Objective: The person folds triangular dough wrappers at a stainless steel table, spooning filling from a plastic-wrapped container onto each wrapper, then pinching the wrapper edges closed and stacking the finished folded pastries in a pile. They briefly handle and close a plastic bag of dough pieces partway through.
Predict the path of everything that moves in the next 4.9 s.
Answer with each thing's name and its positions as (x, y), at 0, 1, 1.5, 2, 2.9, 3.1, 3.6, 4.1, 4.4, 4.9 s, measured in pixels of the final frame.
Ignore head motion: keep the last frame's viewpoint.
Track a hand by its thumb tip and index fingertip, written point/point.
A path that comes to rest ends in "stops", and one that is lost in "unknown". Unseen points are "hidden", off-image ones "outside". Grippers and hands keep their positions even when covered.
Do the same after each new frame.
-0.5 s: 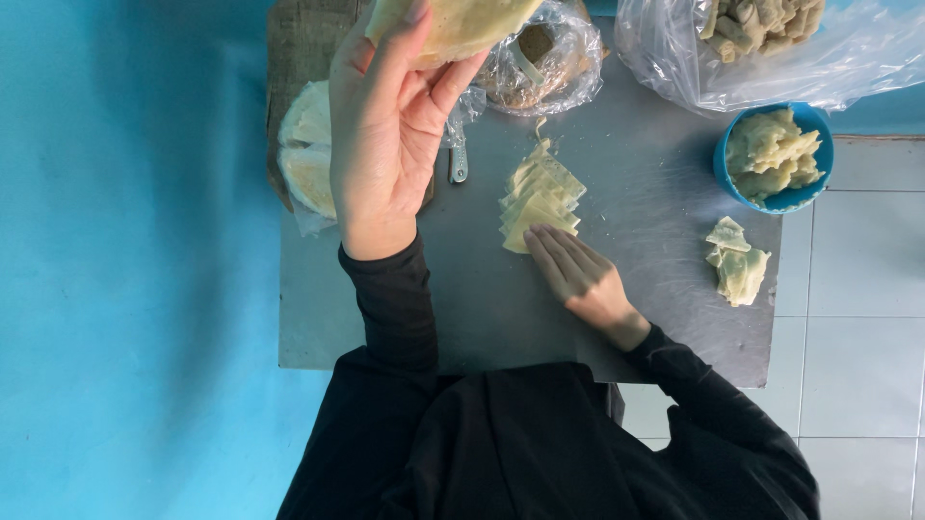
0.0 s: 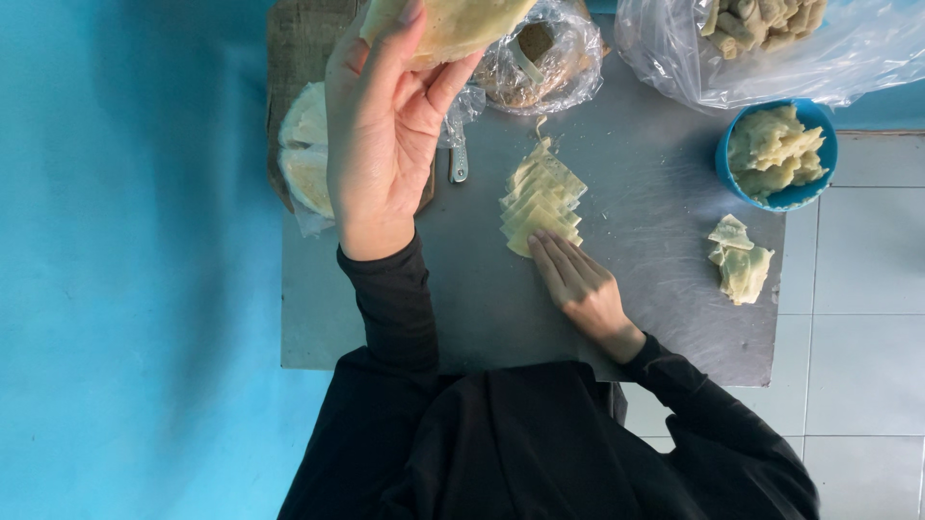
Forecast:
stack of triangular dough wrappers: (451, 23) (585, 27) (591, 23) (587, 15) (574, 25) (572, 20) (588, 12) (582, 19) (573, 32) (496, 14)
thin triangular dough wrapper: hidden hidden hidden hidden (582, 43) (583, 39) (576, 43) (593, 35) outside (649, 6)
left hand: (400, 33)/(418, 13) (528, 52)/(579, 29) (540, 70)/(582, 8) (552, 69)/(590, 32) (564, 62)/(592, 34) (571, 43)/(590, 22) (568, 61)/(586, 6) (571, 49)/(593, 6) (555, 44)/(577, 4) (451, 32)/outside
right hand: (544, 262)/(532, 235) (563, 92)/(572, 67) (593, 81)/(608, 70) (580, 70)/(601, 47) (605, 60)/(612, 38) (607, 53)/(613, 29) (599, 68)/(601, 46) (607, 49)/(614, 23) outside outside

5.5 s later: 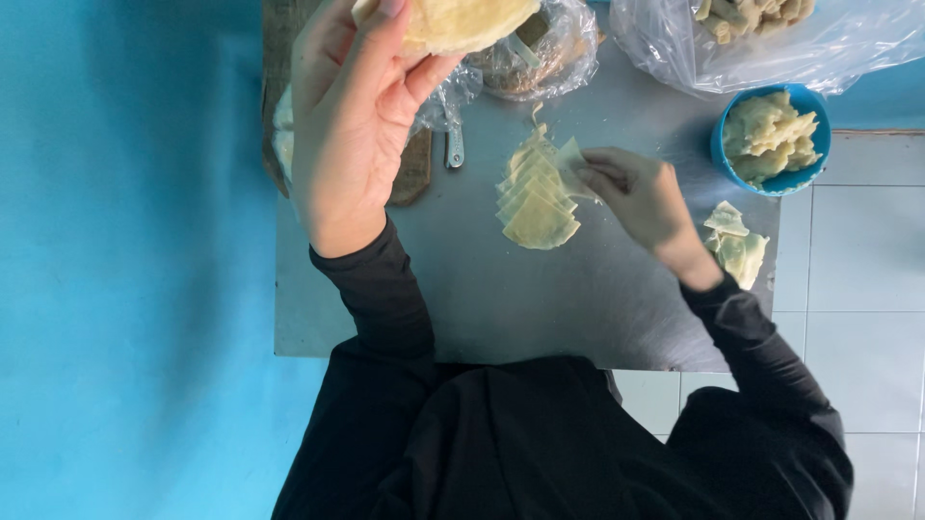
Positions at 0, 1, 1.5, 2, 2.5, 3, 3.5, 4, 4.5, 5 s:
stack of triangular dough wrappers: (455, 20) (454, 26) (452, 28) (449, 31) (538, 20) (584, 7) (570, 21) (563, 5) (556, 51) (483, 39)
thin triangular dough wrapper: (575, 169) (542, 228) (538, 226) (537, 229) stops
thin triangular dough wrapper: hidden hidden hidden hidden hidden hidden (570, 29) (584, 17) outside (565, 187)
left hand: (382, 14)/(410, 2) (372, 26)/outside (373, 23)/(402, 6) (368, 30)/(398, 13) (473, 34)/outside (532, 28)/(581, 38) (540, 68)/(566, 25) (554, 38)/(571, 53) (549, 43)/(563, 41) (459, 31)/(486, 2)
right hand: (584, 180)/(581, 155) (551, 254)/(537, 232) (543, 251)/(535, 235) (546, 259)/(531, 236) (588, 191)/(590, 167) (565, 86)/(586, 51) (593, 49)/(618, 31) (578, 52)/(608, 9) outside (560, 166)/(551, 178)

